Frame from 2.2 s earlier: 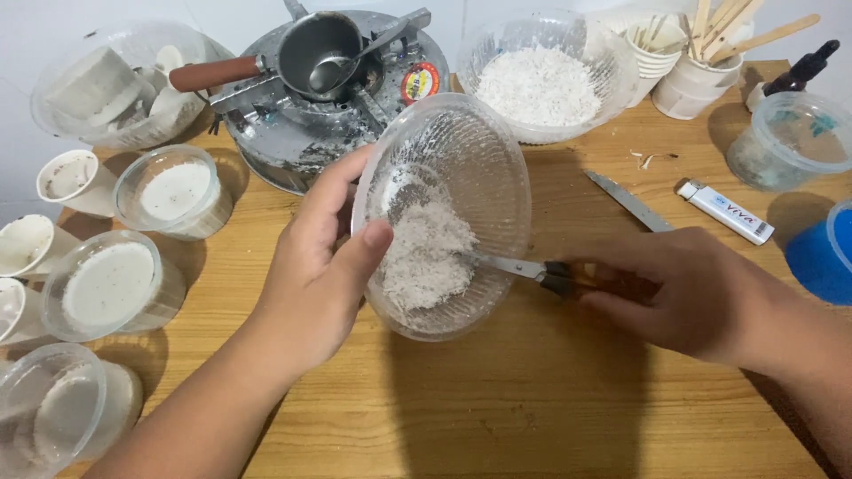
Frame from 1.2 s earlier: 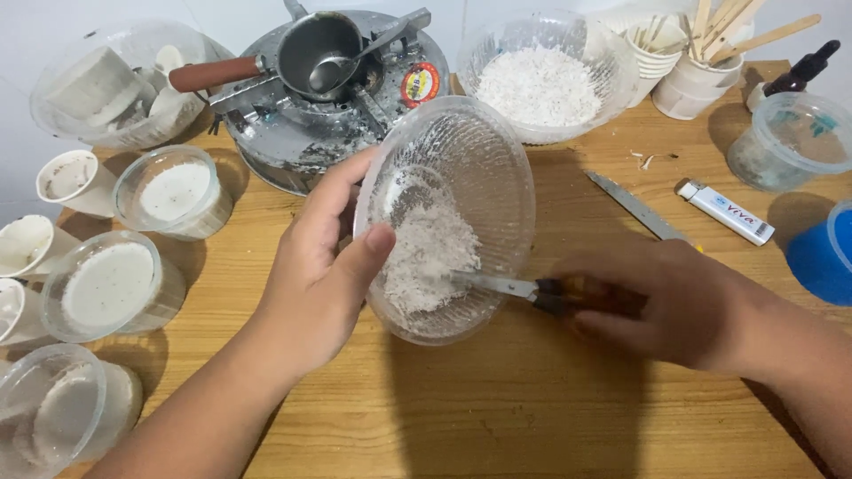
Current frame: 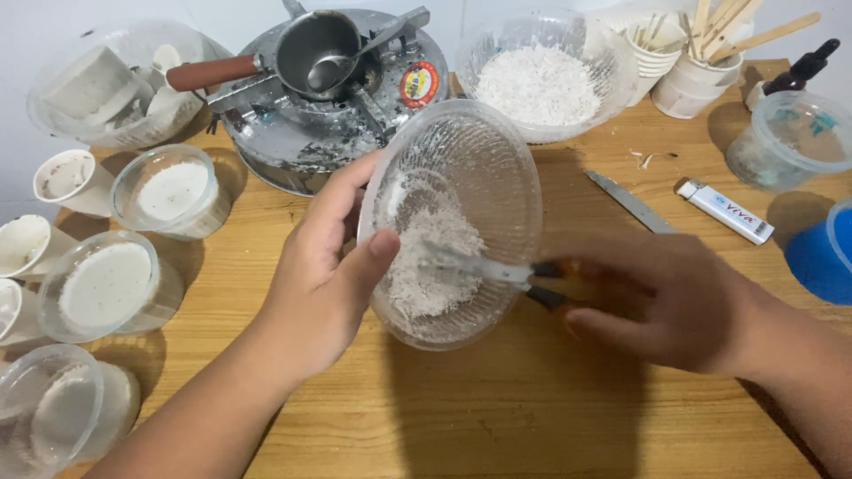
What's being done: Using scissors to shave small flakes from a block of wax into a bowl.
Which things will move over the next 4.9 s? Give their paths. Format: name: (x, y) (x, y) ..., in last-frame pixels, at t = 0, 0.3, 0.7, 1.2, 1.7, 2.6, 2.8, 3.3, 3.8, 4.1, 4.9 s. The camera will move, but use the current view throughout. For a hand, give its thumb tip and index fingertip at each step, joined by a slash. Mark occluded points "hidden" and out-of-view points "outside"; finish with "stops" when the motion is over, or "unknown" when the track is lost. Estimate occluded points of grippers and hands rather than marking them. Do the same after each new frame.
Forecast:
scissors with black and amber handles: (530, 278) (532, 287) (538, 298) (553, 279) (563, 270) (562, 272) (566, 276) (566, 276) (544, 283) (528, 303) (541, 306)
right hand: (574, 315)/(541, 263) (576, 325)/(537, 271) (584, 319)/(540, 280) (603, 314)/(572, 260) (610, 295)/(570, 258) (609, 294)/(577, 259) (617, 314)/(591, 256) (614, 300)/(581, 260) (587, 309)/(553, 269) (576, 337)/(537, 282) (589, 323)/(549, 284)

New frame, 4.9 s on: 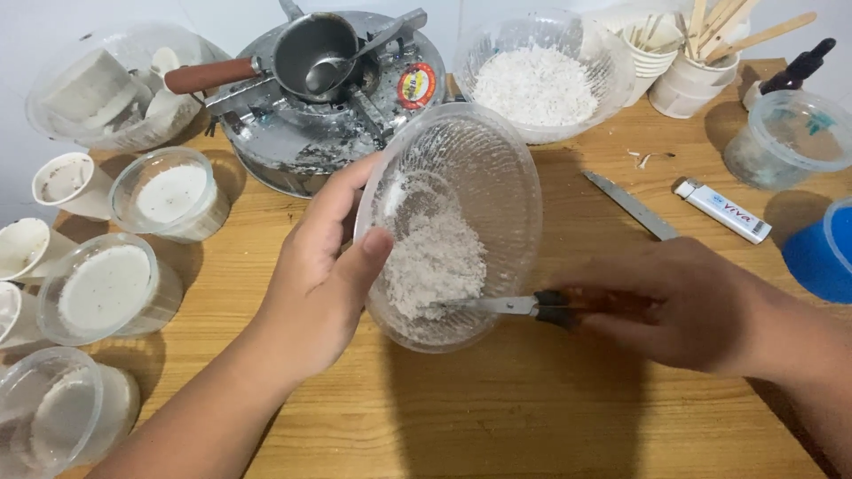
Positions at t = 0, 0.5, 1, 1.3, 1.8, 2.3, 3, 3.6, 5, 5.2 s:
scissors with black and amber handles: (539, 306) (552, 296) (549, 280) (539, 299) (542, 305) (538, 298) (560, 280) (559, 278) (553, 277) (546, 291)
left hand: (384, 224)/(397, 153) (385, 225)/(395, 152) (380, 226)/(394, 152) (384, 221)/(394, 152) (388, 231)/(397, 154) (383, 230)/(393, 155) (385, 230)/(393, 152) (383, 228)/(391, 150) (381, 224)/(389, 151) (367, 218)/(358, 168)
right hand: (587, 323)/(547, 284) (605, 318)/(569, 283) (590, 305)/(560, 266) (583, 325)/(549, 284) (588, 331)/(553, 294) (581, 325)/(546, 285) (609, 312)/(569, 271) (597, 309)/(567, 271) (605, 308)/(573, 256) (590, 317)/(554, 280)

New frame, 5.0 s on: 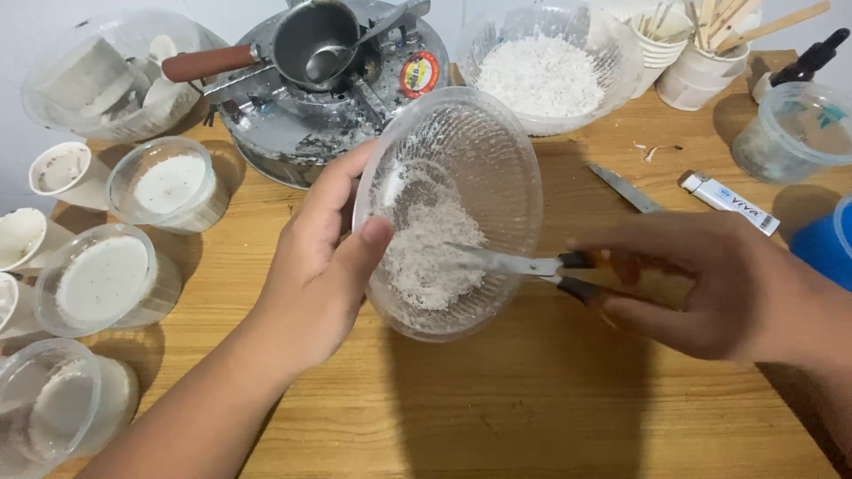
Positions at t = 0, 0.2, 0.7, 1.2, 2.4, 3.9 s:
clear ribbed plastic bowl with wax flakes: (449, 214) (446, 207) (454, 208) (446, 209) (447, 212) (470, 215)
scissors with black and amber handles: (558, 270) (550, 284) (564, 271) (560, 290) (560, 268) (553, 273)
left hand: (383, 214)/(392, 139) (369, 207)/(360, 157) (407, 221)/(398, 129) (387, 212)/(389, 127) (376, 205)/(383, 144) (404, 224)/(409, 131)
right hand: (610, 302)/(578, 250) (594, 311)/(558, 274) (621, 307)/(587, 260) (611, 315)/(572, 268) (611, 301)/(581, 249) (601, 304)/(565, 260)

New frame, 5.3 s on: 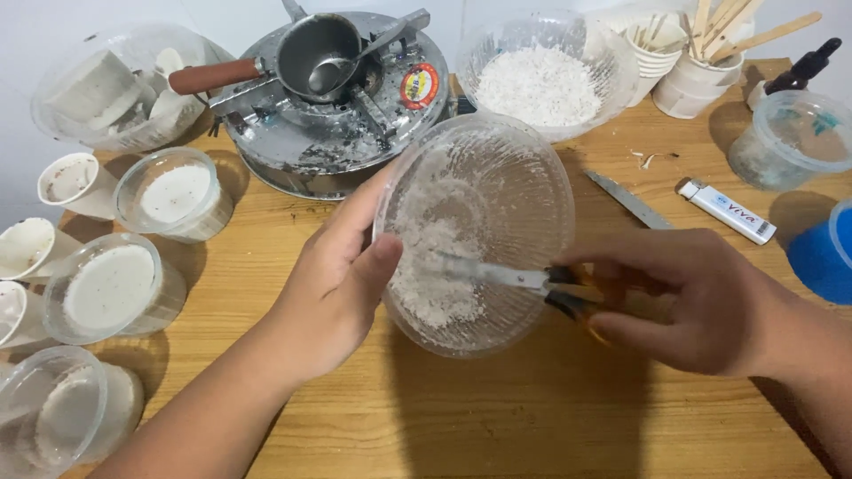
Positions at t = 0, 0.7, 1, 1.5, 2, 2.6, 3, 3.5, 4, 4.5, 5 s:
scissors with black and amber handles: (547, 283) (543, 300) (539, 297) (535, 307) (548, 280) (552, 287) (551, 286) (556, 288) (571, 283) (553, 284) (556, 273)
right hand: (596, 319)/(559, 263) (592, 330)/(553, 282) (586, 326)/(555, 278) (579, 328)/(544, 289) (597, 323)/(562, 255) (605, 314)/(565, 269) (604, 320)/(563, 270) (605, 311)/(560, 267) (622, 315)/(581, 260) (587, 309)/(551, 264) (597, 300)/(562, 253)

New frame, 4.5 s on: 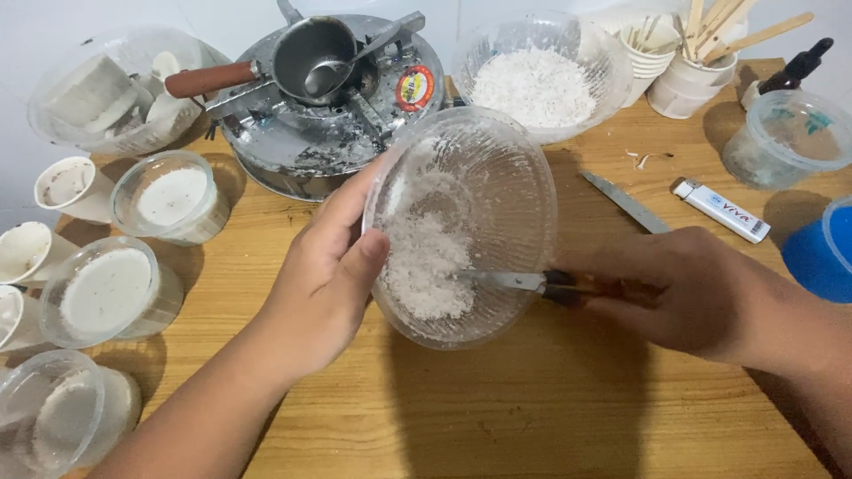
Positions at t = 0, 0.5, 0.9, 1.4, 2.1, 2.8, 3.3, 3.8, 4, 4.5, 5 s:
clear ribbed plastic bowl with wax flakes: (461, 228) (465, 233) (469, 235) (465, 231) (478, 245) (468, 235) (465, 235) (466, 232) (462, 234) (474, 220) (470, 234)
scissors with black and amber handles: (549, 283) (551, 272) (547, 264) (541, 284) (540, 267) (548, 277) (530, 310) (553, 282) (543, 294) stops
left hand: (376, 232)/(402, 148) (386, 234)/(409, 151) (388, 240)/(410, 153) (385, 234)/(410, 149) (394, 251)/(420, 160) (386, 247)/(411, 152) (382, 237)/(407, 150) (385, 238)/(408, 152) (377, 240)/(405, 148) (382, 228)/(395, 178) (402, 236)/(402, 152)
right hand: (582, 309)/(546, 264) (592, 299)/(556, 253) (587, 295)/(558, 243) (584, 306)/(555, 275) (580, 290)/(560, 248) (595, 305)/(558, 254) (582, 329)/(539, 294) (595, 319)/(551, 258) (588, 320)/(551, 275) (582, 315)/(538, 271) (585, 314)/(549, 270)

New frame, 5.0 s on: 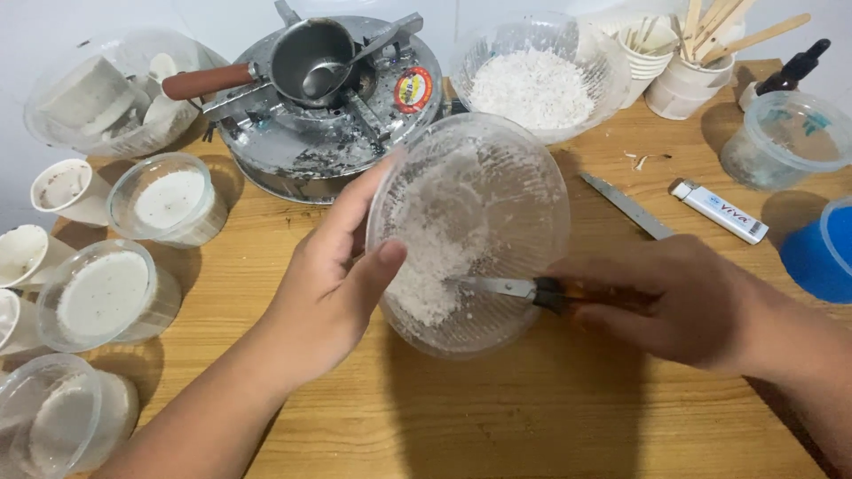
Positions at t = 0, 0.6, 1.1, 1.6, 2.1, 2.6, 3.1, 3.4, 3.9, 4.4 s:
clear ribbed plastic bowl with wax flakes: (469, 236) (468, 244) (486, 234) (483, 238) (474, 241) (464, 241) stops
scissors with black and amber handles: (539, 290) (530, 309) (538, 283) (535, 285) (542, 296) (542, 290) (534, 319) (545, 322) (555, 299) (545, 296)
left hand: (401, 238)/(400, 154) (394, 235)/(409, 157) (381, 229)/(403, 179) (410, 243)/(417, 152) (388, 232)/(400, 152) (376, 222)/(402, 151) (377, 224)/(404, 154) (377, 224)/(402, 153) (379, 222)/(401, 152) (370, 220)/(404, 151)
right hand: (584, 315)/(548, 271) (576, 334)/(536, 289) (584, 313)/(546, 261) (579, 309)/(543, 270) (587, 332)/(552, 270) (589, 312)/(556, 284) (585, 339)/(543, 301) (598, 344)/(550, 306) (612, 328)/(576, 282) (593, 311)/(549, 272)

